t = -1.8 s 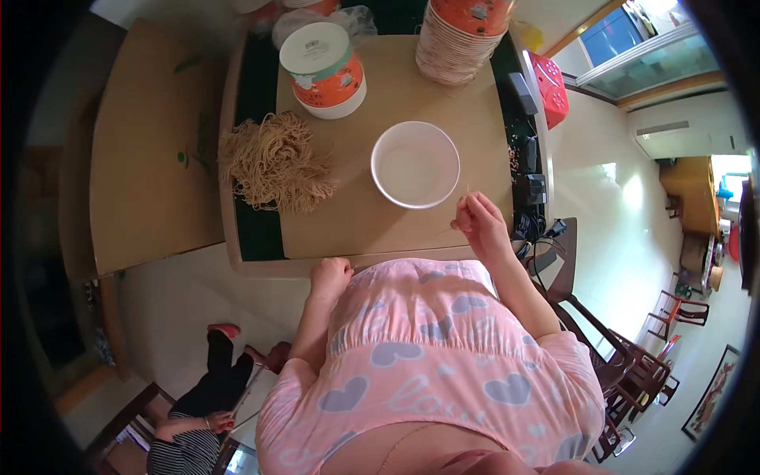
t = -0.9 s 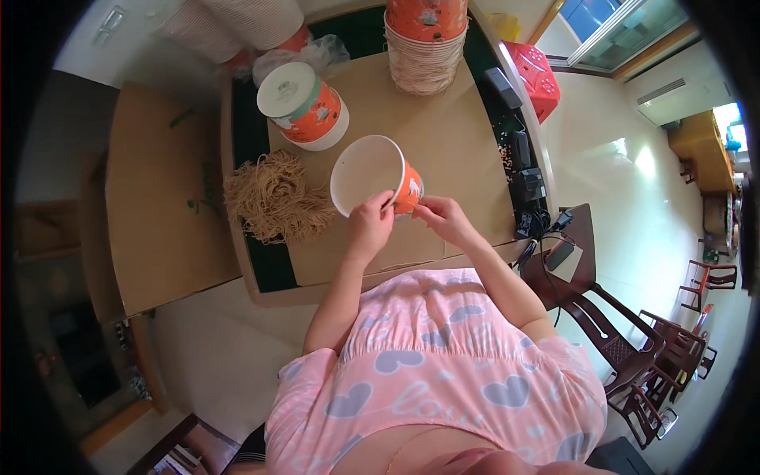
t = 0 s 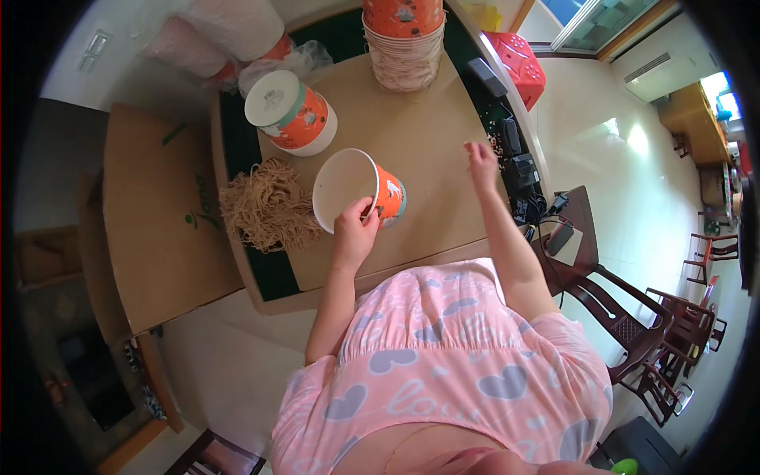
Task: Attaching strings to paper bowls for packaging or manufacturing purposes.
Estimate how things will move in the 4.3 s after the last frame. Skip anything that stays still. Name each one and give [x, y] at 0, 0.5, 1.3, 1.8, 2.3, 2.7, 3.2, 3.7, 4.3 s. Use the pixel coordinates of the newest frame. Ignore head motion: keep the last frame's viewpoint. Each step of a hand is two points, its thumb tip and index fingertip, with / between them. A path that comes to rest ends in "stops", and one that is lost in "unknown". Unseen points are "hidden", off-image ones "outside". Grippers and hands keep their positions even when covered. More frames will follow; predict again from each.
orange paper bowl with white interior: [357, 191] [352, 191] [352, 191] [350, 191] [351, 196] [363, 202] [385, 209] [382, 204] [377, 200]
piece of tan twine: [464, 165] [445, 180] [436, 183] [427, 186] [429, 185] [419, 188] [404, 222] [392, 230] [386, 243]
left hand: [374, 212]/[375, 203] [368, 207]/[366, 200] [369, 206]/[367, 199] [373, 206]/[371, 194] [381, 206]/[381, 193] [399, 205]/[400, 203] [412, 206]/[417, 203] [407, 201]/[404, 201] [411, 219]/[412, 213]
right hand: [467, 146]/[463, 150] [420, 232]/[418, 227] [487, 147]/[474, 150] [387, 202]/[388, 204] [389, 202]/[390, 201] [409, 207]/[409, 206] [404, 239]/[407, 234] [410, 204]/[413, 199] [413, 200]/[408, 195]

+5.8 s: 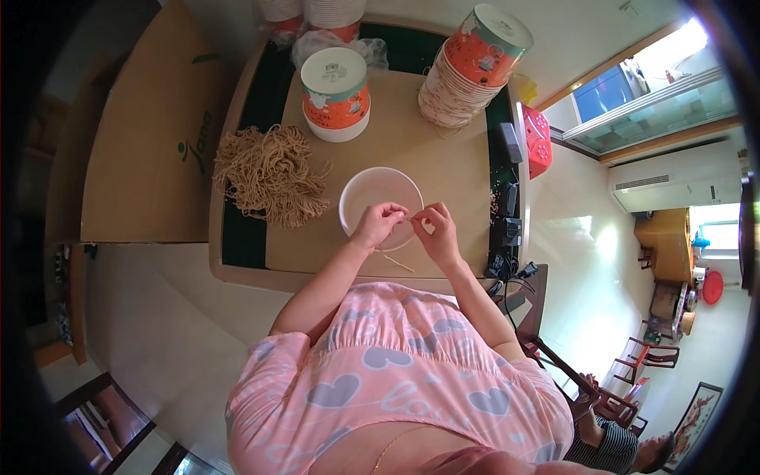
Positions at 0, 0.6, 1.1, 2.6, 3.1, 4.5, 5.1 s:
piece of tan twine: [382, 251] [380, 251] [384, 252] [387, 234] stops
left hand: [404, 220]/[407, 220] [406, 222]/[405, 220] [403, 219]/[402, 217] [388, 230]/[386, 228] stops
right hand: [413, 222]/[416, 219] [416, 221]/[418, 218] [413, 223]/[415, 218] [398, 234]/[403, 230] stops

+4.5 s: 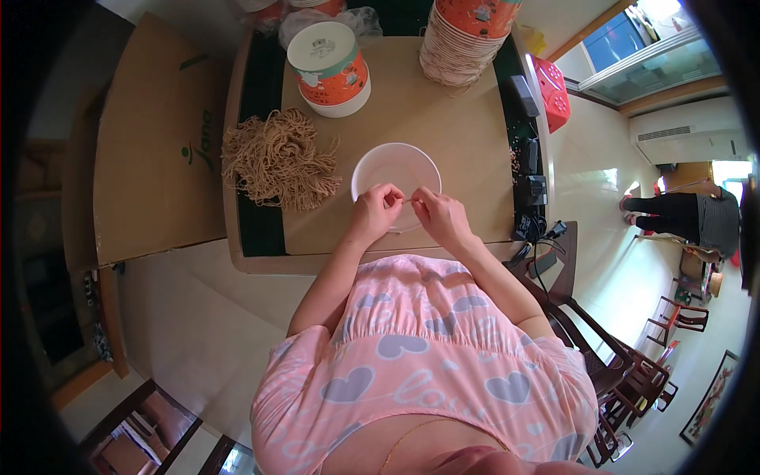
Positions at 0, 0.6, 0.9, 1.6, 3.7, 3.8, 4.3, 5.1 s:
orange paper bowl with white interior: [395, 186] [395, 188] [396, 190] [393, 192] [388, 190] [386, 193] [385, 188] [422, 206]
piece of tan twine: [404, 202] [405, 201] [409, 201] [409, 199] [419, 205] [422, 209] [429, 213] [357, 164]
left hand: [401, 201]/[399, 197] [403, 197]/[398, 197] [407, 197]/[402, 197] [406, 194]/[403, 193] [416, 207]/[413, 205] [421, 210]/[416, 209] [430, 218]/[424, 222] [346, 168]/[345, 164]
right hand: [417, 203]/[418, 200] [418, 206]/[419, 204] [419, 206]/[420, 205] [419, 204]/[421, 202] [428, 209]/[428, 204] [428, 212]/[428, 207] [426, 215]/[427, 207] [427, 166]/[423, 161]

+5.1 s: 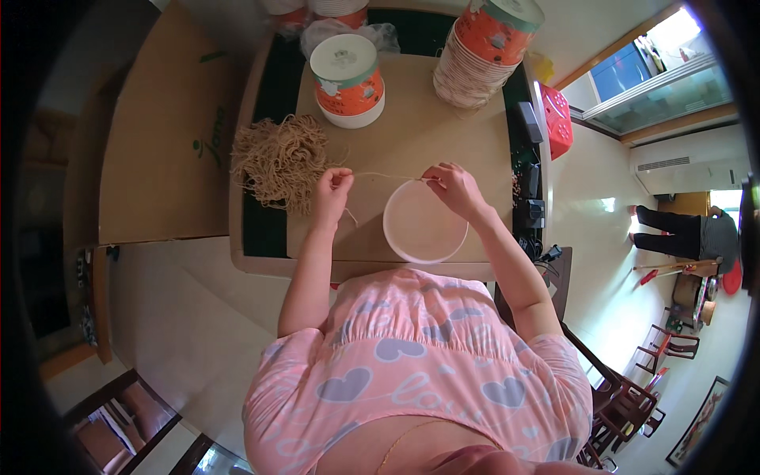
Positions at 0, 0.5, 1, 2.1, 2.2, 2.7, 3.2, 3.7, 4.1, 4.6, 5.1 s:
orange paper bowl with white interior: [425, 221] [424, 221] [428, 201] [434, 179] [430, 180] [412, 183] [405, 187] [392, 174] [392, 178] stops
piece of tan twine: [367, 175] [408, 180] [386, 198] [402, 217] [397, 219] [393, 222] [426, 225] [429, 192] stops
left hand: [356, 178]/[356, 174] [409, 178]/[406, 177] [373, 200]/[382, 195] [401, 228]/[407, 224] [402, 233]/[407, 230] [409, 243]/[413, 239] [427, 210]/[428, 205] [418, 201]/[420, 195] stops
right hand: [433, 183]/[430, 178] [427, 184]/[424, 180] [411, 224]/[403, 211] [416, 259]/[412, 256] [433, 251]/[430, 250] [468, 211]/[466, 207] [456, 213]/[455, 216] [432, 196]/[434, 195] stops

